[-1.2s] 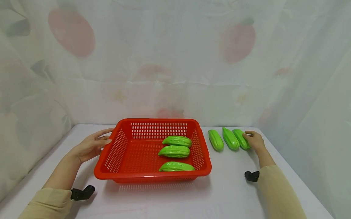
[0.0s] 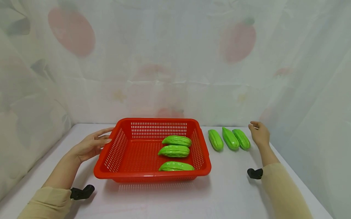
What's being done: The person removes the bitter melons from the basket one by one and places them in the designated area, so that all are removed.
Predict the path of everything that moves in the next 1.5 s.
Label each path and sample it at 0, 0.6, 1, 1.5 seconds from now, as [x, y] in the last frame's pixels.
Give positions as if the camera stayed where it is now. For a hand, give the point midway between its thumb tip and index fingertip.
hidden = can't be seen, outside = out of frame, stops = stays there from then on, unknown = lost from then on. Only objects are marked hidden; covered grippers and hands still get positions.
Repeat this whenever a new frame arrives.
right hand: [248, 123] [238, 109] [226, 102] [208, 95]

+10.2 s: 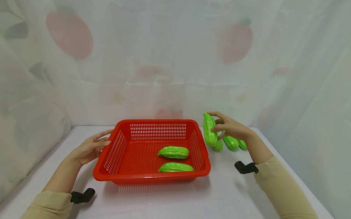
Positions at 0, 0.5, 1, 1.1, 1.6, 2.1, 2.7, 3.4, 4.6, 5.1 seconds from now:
green bitter melon: [210, 130] [214, 136] [217, 147] [219, 150] [223, 158] [227, 165] [230, 167] [230, 167] [225, 168] [225, 168]
right hand: [205, 122] [209, 129] [213, 139] [214, 142] [216, 150] [219, 157] [222, 158] [222, 158] [223, 157] [222, 147]

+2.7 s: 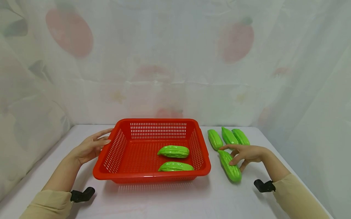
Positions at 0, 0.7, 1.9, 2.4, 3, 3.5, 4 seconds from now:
right hand: [222, 158] [222, 158] [223, 156] [222, 147] [213, 133] [204, 126] [192, 118]

